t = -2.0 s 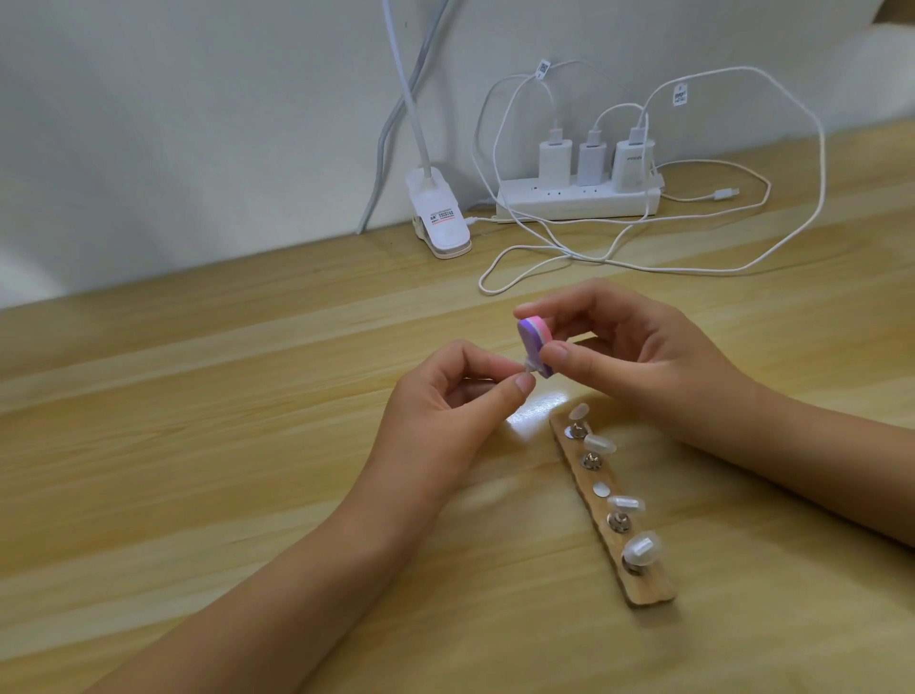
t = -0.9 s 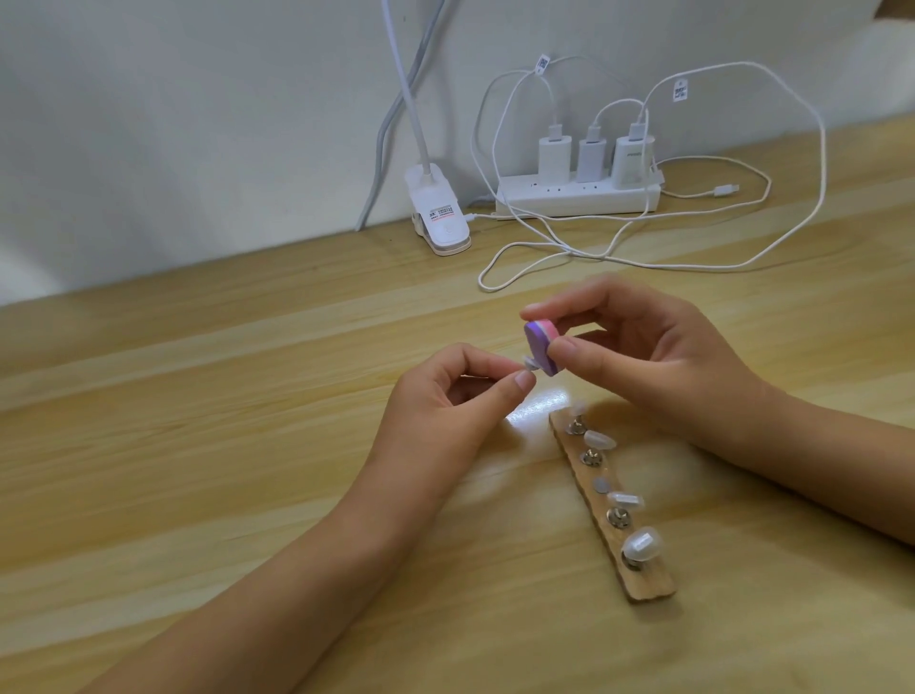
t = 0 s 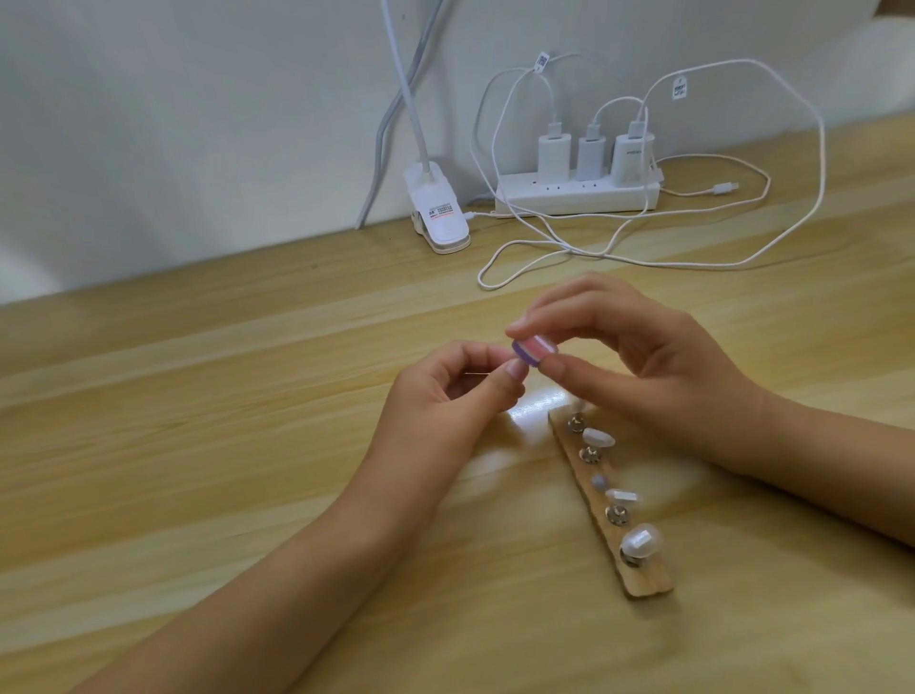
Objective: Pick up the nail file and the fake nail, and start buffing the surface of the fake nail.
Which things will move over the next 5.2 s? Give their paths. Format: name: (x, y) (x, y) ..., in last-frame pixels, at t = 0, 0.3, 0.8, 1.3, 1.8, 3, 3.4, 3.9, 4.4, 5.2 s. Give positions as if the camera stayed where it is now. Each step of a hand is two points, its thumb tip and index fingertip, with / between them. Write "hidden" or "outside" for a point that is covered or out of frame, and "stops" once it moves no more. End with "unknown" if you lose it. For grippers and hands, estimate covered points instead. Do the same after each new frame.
left hand: (525, 362)/(528, 364) (525, 365)/(531, 366) (537, 359)/(535, 366) (524, 365)/(529, 369) (526, 369)/(533, 367) (527, 370)/(532, 369) (525, 372)/(529, 374) (517, 368)/(527, 367) (535, 377)/(535, 377) (512, 366)/(520, 362)
right hand: (534, 355)/(512, 332) (532, 363)/(508, 340) (530, 366)/(503, 340) (527, 361)/(508, 334) (547, 355)/(505, 338) (541, 363)/(509, 350) (549, 357)/(509, 344) (542, 354)/(506, 335) (552, 356)/(517, 356) (536, 349)/(512, 326)

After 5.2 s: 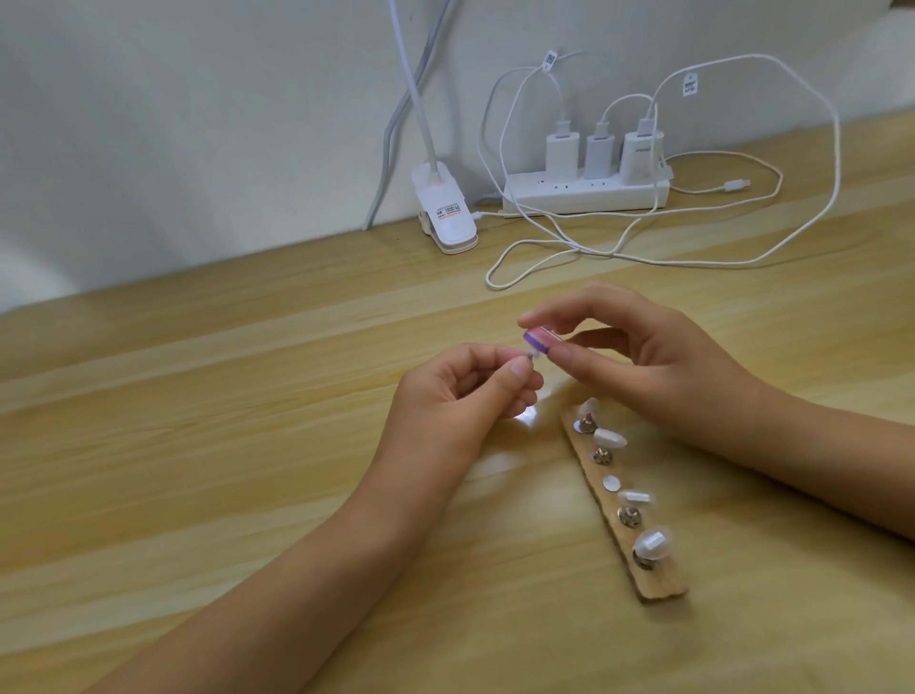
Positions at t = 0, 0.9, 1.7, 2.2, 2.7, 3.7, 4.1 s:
pink and purple nail buffer: (542, 339) (553, 317) (578, 293) (575, 302) (572, 290) (587, 271) (563, 309)
slim fake nail on metal stand: (532, 356) (541, 356) (531, 355) (605, 448) (622, 472) stops
slim fake nail on metal stand: (633, 504) (633, 504) (633, 504) (633, 504) (633, 504) (643, 459) (537, 346)
left hand: (522, 367)/(530, 362) (530, 365)/(540, 362) (543, 367)/(545, 356) (605, 467)/(603, 450) (601, 459)/(599, 451) (623, 445)/(633, 450) (537, 366)/(539, 360)
right hand: (547, 349)/(522, 326) (563, 324)/(529, 306) (589, 277)/(550, 262) (591, 287)/(550, 274) (588, 275)/(557, 289) (599, 286)/(569, 229) (575, 298)/(553, 273)

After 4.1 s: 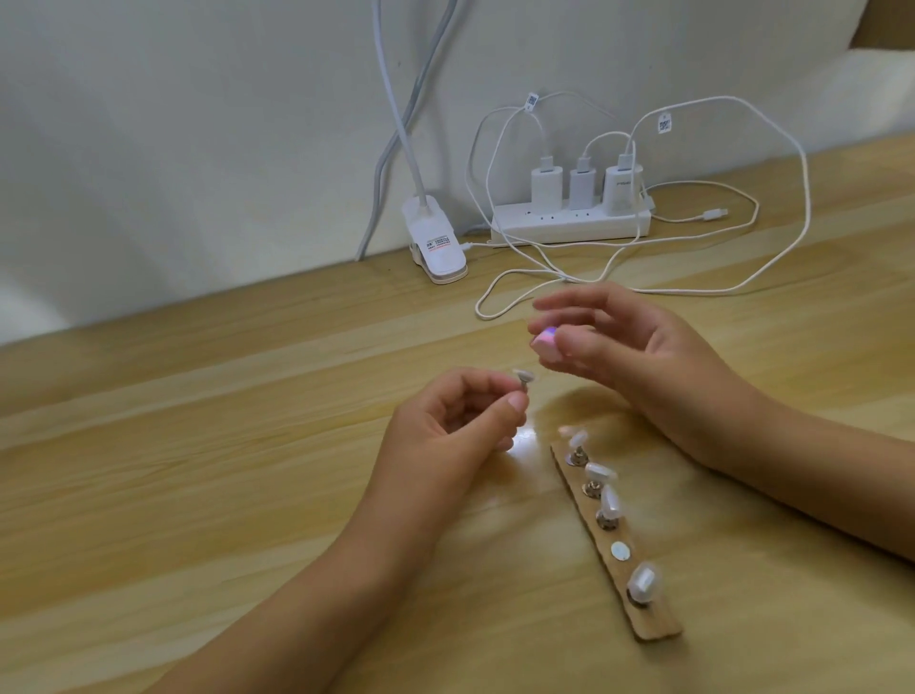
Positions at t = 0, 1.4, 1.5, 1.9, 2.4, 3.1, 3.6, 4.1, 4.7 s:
pink and purple nail buffer: (548, 343) (542, 377) (540, 376) (539, 377) (543, 376) (545, 371) (543, 381) (548, 368) (547, 369)
slim fake nail on metal stand: (523, 379) (538, 401) (538, 401) (537, 402) (536, 401) (536, 400) (533, 396) (524, 386) (520, 382)
left hand: (525, 399)/(526, 393) (534, 412)/(537, 409) (535, 414)/(539, 411) (533, 413)/(533, 417) (533, 414)/(532, 416) (540, 415)/(536, 420) (534, 412)/(530, 415) (529, 404)/(525, 407) (522, 399)/(520, 402)
right hand: (558, 333)/(537, 307) (547, 368)/(525, 368) (549, 366)/(524, 369) (547, 359)/(523, 370) (548, 361)/(528, 371) (554, 354)/(532, 371) (541, 359)/(533, 372) (546, 361)/(537, 368) (539, 368)/(542, 362)

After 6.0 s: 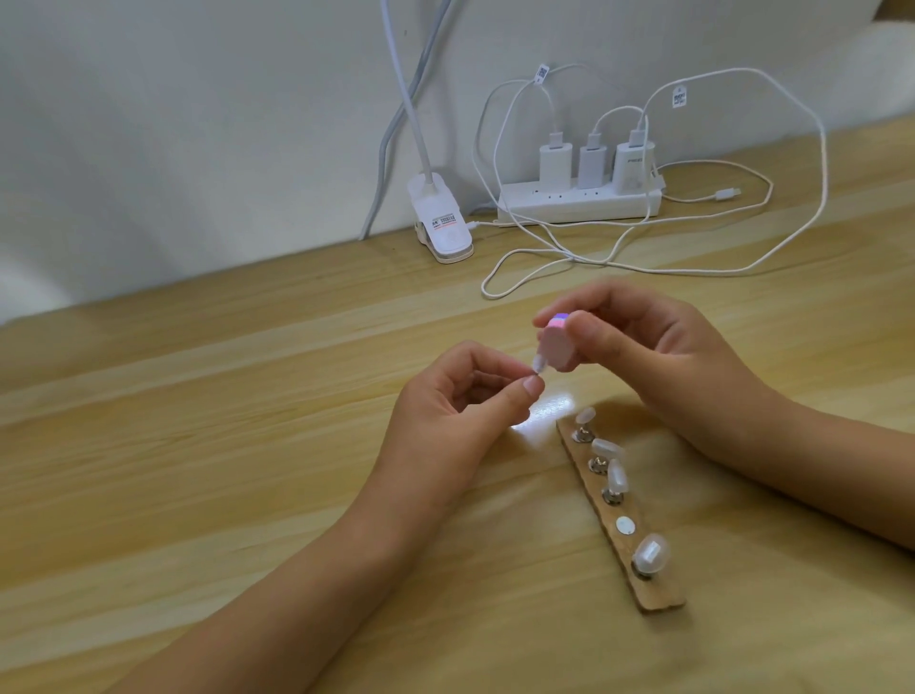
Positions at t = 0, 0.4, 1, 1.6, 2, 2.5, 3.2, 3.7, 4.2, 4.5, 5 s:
pink and purple nail buffer: (558, 341) (554, 343) (555, 351) (564, 354) (580, 326) (559, 369) (561, 352) (562, 373) (562, 348) (560, 366) (561, 360)
slim fake nail on metal stand: (539, 365) (547, 370) (541, 370) (553, 382) (540, 359) (543, 367) (550, 373) (545, 373) (547, 370) (548, 373) (549, 378)
left hand: (544, 383)/(535, 381) (541, 386)/(540, 389) (544, 386)/(532, 386) (544, 393)/(536, 392) (533, 379)/(541, 364) (543, 383)/(542, 385) (544, 392)/(541, 396) stops
right hand: (564, 321)/(537, 324) (559, 327)/(540, 330) (555, 339)/(558, 336) (563, 330)/(572, 331) (575, 298)/(582, 306) (552, 350)/(558, 345) (557, 344)/(558, 341) (547, 356)/(559, 350) (559, 341)/(560, 338) stops

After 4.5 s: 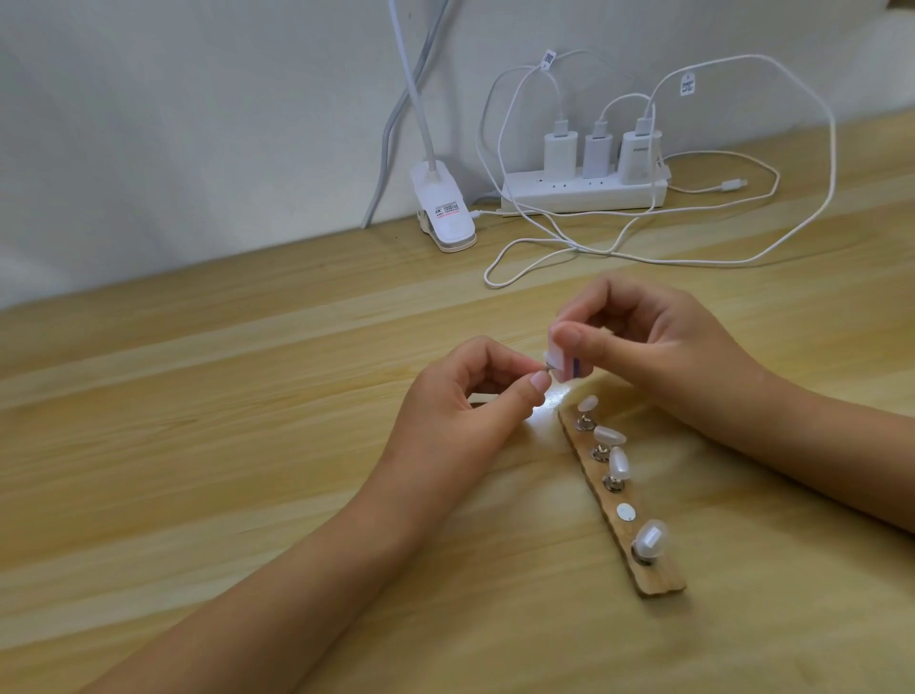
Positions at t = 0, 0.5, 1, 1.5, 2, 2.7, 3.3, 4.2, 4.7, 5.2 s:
pink and purple nail buffer: (563, 353) (565, 347) (570, 357) (566, 362) (572, 342) (604, 340) (607, 340) (564, 333) (557, 347) (557, 346)
right hand: (560, 331)/(563, 332) (558, 331)/(557, 330) (556, 339)/(565, 336) (552, 355)/(568, 344) (562, 327)/(568, 326) (574, 284)/(590, 312) (583, 277)/(588, 307) (568, 300)/(569, 306) (560, 322)/(556, 315) (559, 320)/(552, 320)

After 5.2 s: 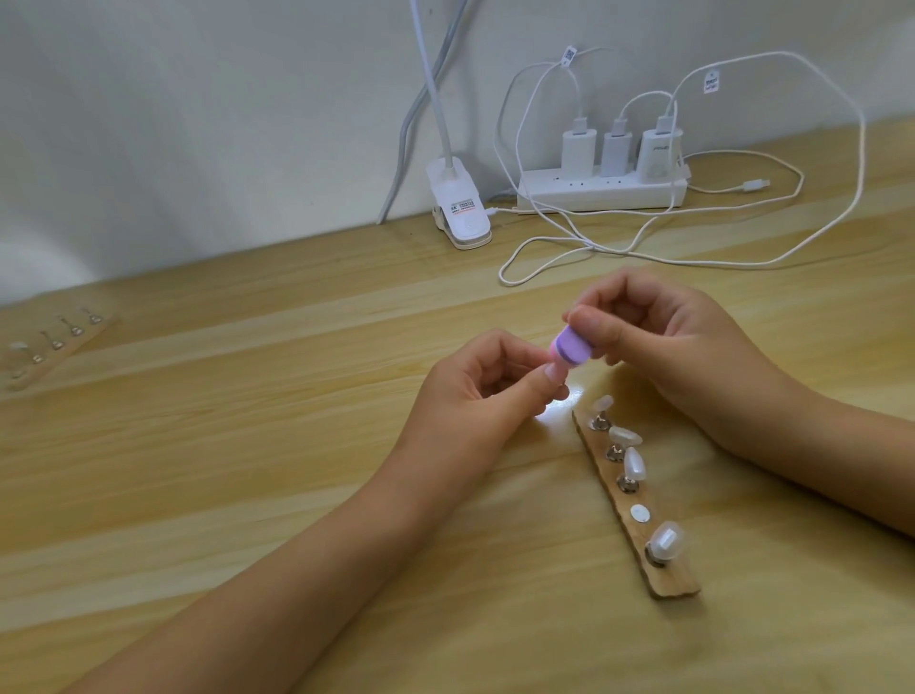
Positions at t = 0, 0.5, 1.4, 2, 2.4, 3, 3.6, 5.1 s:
pink and purple nail buffer: (573, 345) (573, 342) (577, 335) (586, 315) (597, 300) (593, 312) (590, 318) (582, 339)
slim fake nail on metal stand: (560, 359) (562, 363) (565, 359) (557, 349) (570, 359) (640, 464) (649, 502) (662, 499)
large fake nail on metal stand: (665, 544) (665, 544) (665, 544) (665, 544) (665, 544) (665, 544) (665, 544) (569, 357)
left hand: (565, 368)/(561, 374) (569, 373)/(567, 376) (572, 377)/(570, 383) (571, 364)/(562, 367) (578, 372)/(572, 358) (645, 470)/(632, 464) (640, 486)/(612, 492) (586, 374)/(570, 363)
right hand: (577, 319)/(569, 319) (577, 316)/(571, 317) (577, 313)/(577, 318) (587, 285)/(594, 288) (605, 268)/(595, 280) (597, 281)/(588, 289) (597, 288)/(587, 293) (572, 310)/(561, 325)

